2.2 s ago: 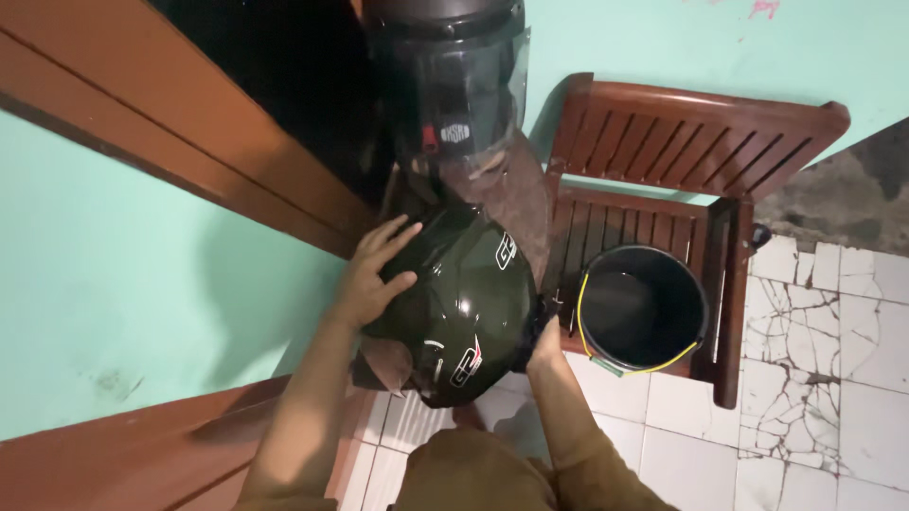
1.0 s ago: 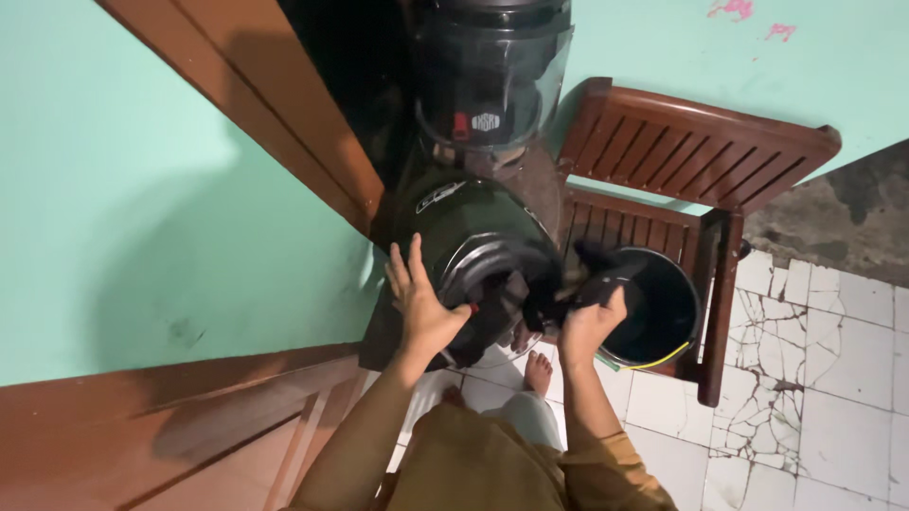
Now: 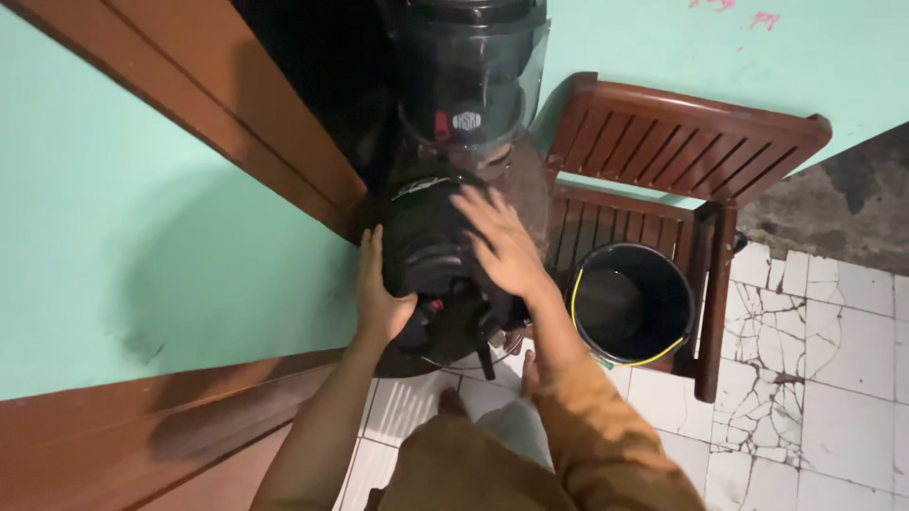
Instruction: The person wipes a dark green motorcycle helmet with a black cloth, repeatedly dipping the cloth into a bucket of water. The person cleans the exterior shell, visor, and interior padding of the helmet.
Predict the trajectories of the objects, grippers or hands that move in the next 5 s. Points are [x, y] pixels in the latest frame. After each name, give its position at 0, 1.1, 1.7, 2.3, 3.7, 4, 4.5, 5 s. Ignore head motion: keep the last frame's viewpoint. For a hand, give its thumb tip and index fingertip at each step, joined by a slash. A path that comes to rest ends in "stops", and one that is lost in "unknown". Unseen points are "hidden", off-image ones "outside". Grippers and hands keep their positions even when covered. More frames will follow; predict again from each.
dark green motorcycle helmet: [443, 263] [477, 238] [485, 248] [480, 252] [451, 251] [449, 243] [447, 249] [452, 251]
black cloth: [462, 227] [520, 239] [480, 221] [479, 325] [484, 276] [486, 270] [483, 288] [476, 301]
left hand: [412, 291]/[377, 220] [465, 260]/[451, 180] [466, 266]/[448, 202] [456, 264]/[428, 190] [463, 286]/[470, 272] [464, 291]/[467, 283] [464, 295]/[469, 294] [458, 281]/[457, 290]
right hand: [481, 242]/[465, 203] [530, 228]/[537, 197] [483, 234]/[485, 204] [466, 309]/[475, 278] [492, 240]/[476, 250] [479, 259]/[480, 258] [480, 277]/[483, 271] [467, 297]/[466, 274]

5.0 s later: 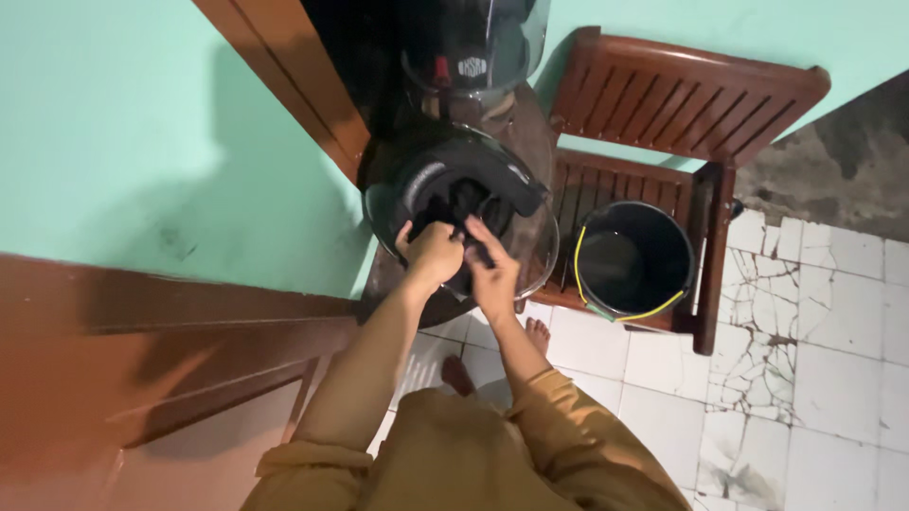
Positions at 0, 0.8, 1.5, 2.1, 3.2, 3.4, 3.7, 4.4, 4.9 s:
black cloth: [480, 253] [512, 265] [481, 287] [511, 307] [573, 175] [536, 179] [588, 260] [488, 288] [529, 225]
left hand: [462, 237]/[460, 248] [490, 216]/[482, 230] [493, 201]/[505, 205] [529, 235]/[513, 208] [471, 263]/[468, 217] [460, 247]/[444, 192] [471, 199]/[461, 198] [426, 194]/[445, 137] [433, 187]/[445, 135]
right hand: [471, 249]/[470, 226] [507, 241]/[505, 231] [500, 320]/[489, 273] [537, 250]/[544, 241] [570, 183]/[576, 172] [531, 182]/[540, 160] [576, 263]/[595, 245] [484, 292]/[481, 287] [530, 232]/[535, 218]

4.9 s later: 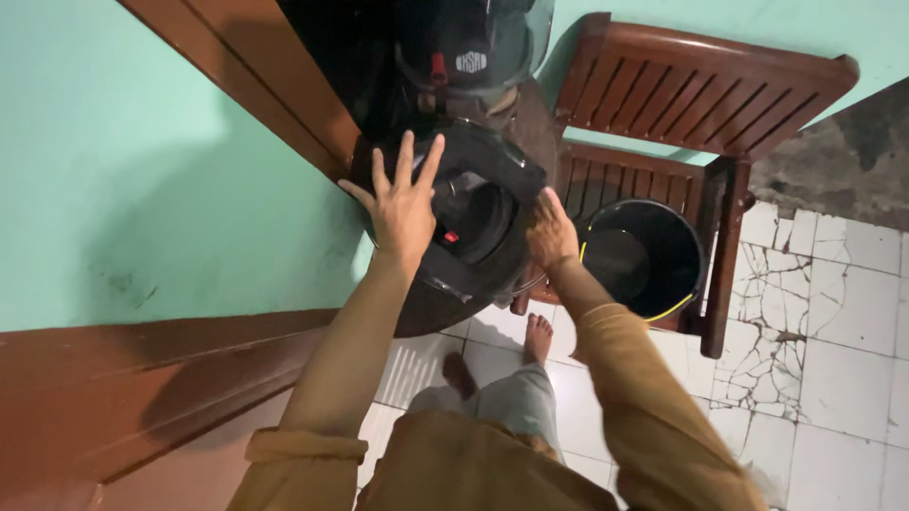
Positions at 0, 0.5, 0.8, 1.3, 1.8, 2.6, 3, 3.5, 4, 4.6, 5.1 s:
dark green motorcycle helmet: [454, 206] [453, 206] [452, 204] [448, 208] [458, 217] [461, 214] [459, 213] [443, 219] [507, 221] [467, 227] [448, 209]
black cloth: [531, 227] [516, 270] [536, 217] [517, 282] [501, 291] [484, 282] [558, 215] [514, 261] [478, 299] [485, 296] [490, 294]
left hand: [428, 194]/[440, 139] [410, 192]/[433, 134] [421, 190]/[434, 136] [422, 186]/[431, 138] [415, 195]/[398, 152] [409, 195]/[389, 157] [404, 191]/[384, 150] [390, 215]/[375, 177] [387, 259]/[409, 258] [390, 256]/[411, 249] [486, 262]/[402, 222]
right hand: [532, 236]/[538, 220] [523, 306]/[529, 303] [535, 241]/[544, 229] [520, 295]/[511, 278] [485, 245]/[484, 240] [477, 273]/[480, 266] [554, 234]/[543, 201] [522, 191]/[484, 201] [448, 300]/[482, 255] [435, 300]/[440, 279] [488, 295]/[494, 281]

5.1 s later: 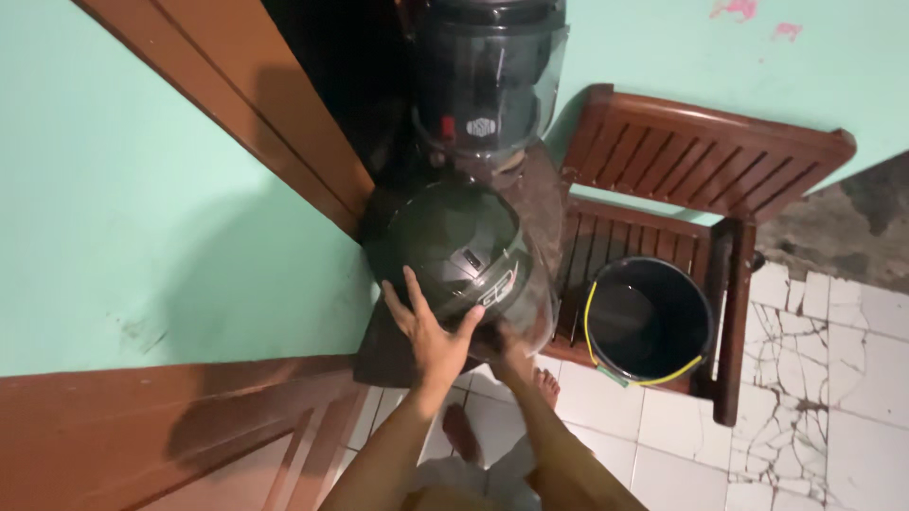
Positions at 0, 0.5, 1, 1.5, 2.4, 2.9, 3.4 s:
dark green motorcycle helmet: [452, 255] [440, 243] [438, 247] [454, 248] [450, 247] [438, 243] [438, 243]
black cloth: [490, 341] [535, 340] [526, 226] [427, 270] [543, 232] [639, 320] hidden
left hand: [482, 310]/[403, 269] [482, 315]/[401, 261] [436, 289]/[400, 263] [379, 293]/[372, 275] [389, 300]/[365, 278] [487, 337]/[442, 330] [725, 396]/[628, 364]
right hand: [488, 342]/[495, 328] [539, 318]/[546, 312] [532, 230]/[523, 220] [420, 287]/[401, 263] [549, 244]/[539, 235] [628, 332]/[648, 321] [811, 312]/[796, 310]

